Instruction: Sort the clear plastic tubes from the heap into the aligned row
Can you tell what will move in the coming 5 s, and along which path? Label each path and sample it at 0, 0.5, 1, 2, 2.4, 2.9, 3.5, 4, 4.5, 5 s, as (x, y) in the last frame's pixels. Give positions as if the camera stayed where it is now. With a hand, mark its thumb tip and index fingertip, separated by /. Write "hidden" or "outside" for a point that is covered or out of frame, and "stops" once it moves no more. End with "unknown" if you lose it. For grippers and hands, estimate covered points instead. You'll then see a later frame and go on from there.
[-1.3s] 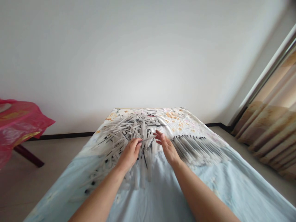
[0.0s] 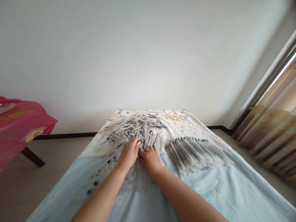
clear plastic pen tube: (144, 138) (149, 142) (149, 143) (149, 144) (149, 144) (150, 146) (146, 144) (143, 141) (141, 145) (141, 143)
left hand: (139, 143)/(142, 140) (143, 145)/(146, 143) (144, 146)/(147, 144) (145, 146)/(148, 144) (144, 146)/(148, 144) (145, 147)/(148, 145) (143, 147)/(145, 144) (140, 145)/(142, 141) (144, 143)/(143, 143) (138, 140)/(137, 141)
right hand: (140, 160)/(140, 158) (162, 142)/(160, 139) (161, 142)/(158, 139) (161, 141)/(160, 143) (160, 144)/(159, 141) (161, 142)/(160, 146) (158, 144)/(156, 143) (147, 157)/(150, 153) (148, 158)/(150, 157) (154, 147)/(154, 150)

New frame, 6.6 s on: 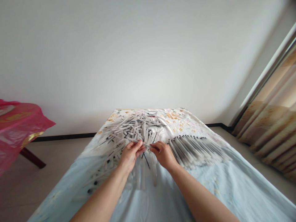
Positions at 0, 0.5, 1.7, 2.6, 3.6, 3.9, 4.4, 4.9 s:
clear plastic pen tube: hidden hidden hidden (132, 145) (136, 140) (136, 140) (131, 135) (137, 141)
thin black ink refill: hidden hidden hidden hidden hidden (140, 153) (138, 152) (157, 139)
left hand: (143, 142)/(141, 142) (144, 142)/(143, 142) (151, 166)/(148, 168) (126, 148)/(125, 149) (132, 141)/(132, 140) (133, 143)/(136, 143) (127, 138)/(130, 137) (132, 142)/(135, 141)
right hand: (151, 148)/(149, 147) (149, 150)/(148, 147) (164, 149)/(162, 144) (152, 144)/(149, 140) (150, 140)/(148, 136) (149, 140)/(146, 139) (140, 153)/(139, 152) (163, 139)/(159, 139)

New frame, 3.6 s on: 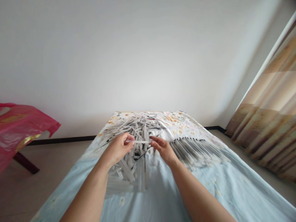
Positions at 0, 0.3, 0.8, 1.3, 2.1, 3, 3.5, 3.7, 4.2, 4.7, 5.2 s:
clear plastic pen tube: (138, 142) (138, 142) (133, 137) (139, 143) (144, 149) (140, 141) (140, 142) (141, 143) (147, 147) stops
thin black ink refill: hidden (142, 155) (140, 154) (158, 141) (149, 149) hidden hidden hidden hidden hidden hidden
left hand: (135, 142)/(134, 141) (136, 145)/(138, 145) (129, 140)/(132, 139) (134, 144)/(137, 143) (146, 151)/(149, 151) (136, 145)/(139, 142) (137, 146)/(139, 143) (137, 147)/(140, 144) (143, 151)/(146, 149) (144, 151)/(146, 150) (145, 151)/(148, 150)
right hand: (152, 142)/(150, 138) (150, 142)/(148, 141) (142, 155)/(141, 154) (164, 141)/(161, 141) (154, 150)/(152, 135) (144, 160)/(140, 158) (137, 161)/(134, 160) (139, 159)/(137, 159) (160, 147)/(156, 145) stops

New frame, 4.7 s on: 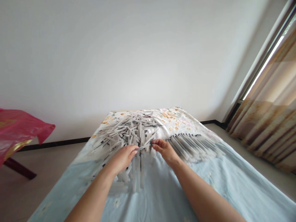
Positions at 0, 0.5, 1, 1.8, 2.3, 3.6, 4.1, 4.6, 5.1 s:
clear plastic pen tube: (141, 148) (141, 149) (143, 149) (143, 149) (142, 149) (129, 140) (140, 146) (141, 147) (142, 149)
left hand: (138, 151)/(141, 149) (139, 151)/(142, 150) (140, 152)/(143, 150) (140, 152)/(143, 150) (139, 152)/(142, 149) (131, 138)/(131, 138) (136, 142)/(135, 142) (139, 143)/(138, 143) (140, 145)/(137, 146)
right hand: (153, 145)/(152, 144) (152, 146)/(152, 143) (153, 145)/(153, 153) (154, 144)/(153, 151) (153, 146)/(152, 148) (138, 156)/(134, 155) (149, 152)/(148, 151) (149, 152)/(148, 152) (148, 154)/(150, 156)

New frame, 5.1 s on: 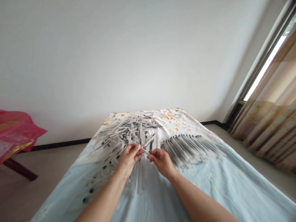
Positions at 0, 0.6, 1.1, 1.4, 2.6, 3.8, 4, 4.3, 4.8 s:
clear plastic pen tube: (143, 150) (151, 152) (179, 162) hidden hidden hidden hidden hidden hidden
clear plastic pen tube: hidden hidden hidden hidden (136, 151) (129, 144) (130, 143) (129, 143) (138, 146)
thin black ink refill: hidden hidden hidden hidden hidden (149, 153) (150, 147) (150, 148) (147, 147)
left hand: (141, 146)/(138, 148) (145, 147)/(145, 147) (141, 148)/(141, 148) (147, 161)/(143, 165) (138, 144)/(136, 148) (134, 143)/(133, 144) (133, 143)/(131, 143) (132, 143)/(131, 143) (140, 146)/(138, 145)
right hand: (149, 156)/(150, 157) (149, 157)/(149, 152) (178, 151)/(178, 148) (164, 154)/(164, 149) (149, 151)/(146, 149) (150, 155)/(149, 153) (154, 152)/(151, 150) (156, 150)/(152, 149) (156, 149)/(152, 146)

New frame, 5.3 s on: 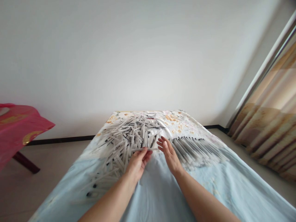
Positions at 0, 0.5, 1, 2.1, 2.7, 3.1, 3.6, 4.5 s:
clear plastic pen tube: (145, 149) (137, 146) (139, 146) (138, 143) (140, 144) (143, 146) (143, 148) (144, 149)
small black pen cap: hidden hidden hidden (148, 132) (154, 140) (158, 144) (157, 149) (157, 150)
left hand: (148, 149)/(146, 149) (140, 144)/(138, 145) (141, 145)/(140, 146) (140, 143)/(138, 144) (142, 144)/(140, 145) (144, 147)/(143, 147) (146, 148)/(144, 148) (148, 149)/(146, 149)
right hand: (166, 143)/(161, 137) (156, 150)/(153, 147) (150, 138)/(149, 134) (151, 136)/(148, 132) (155, 141)/(153, 141) (158, 143)/(157, 147) (160, 148)/(158, 146) (159, 149)/(158, 149)

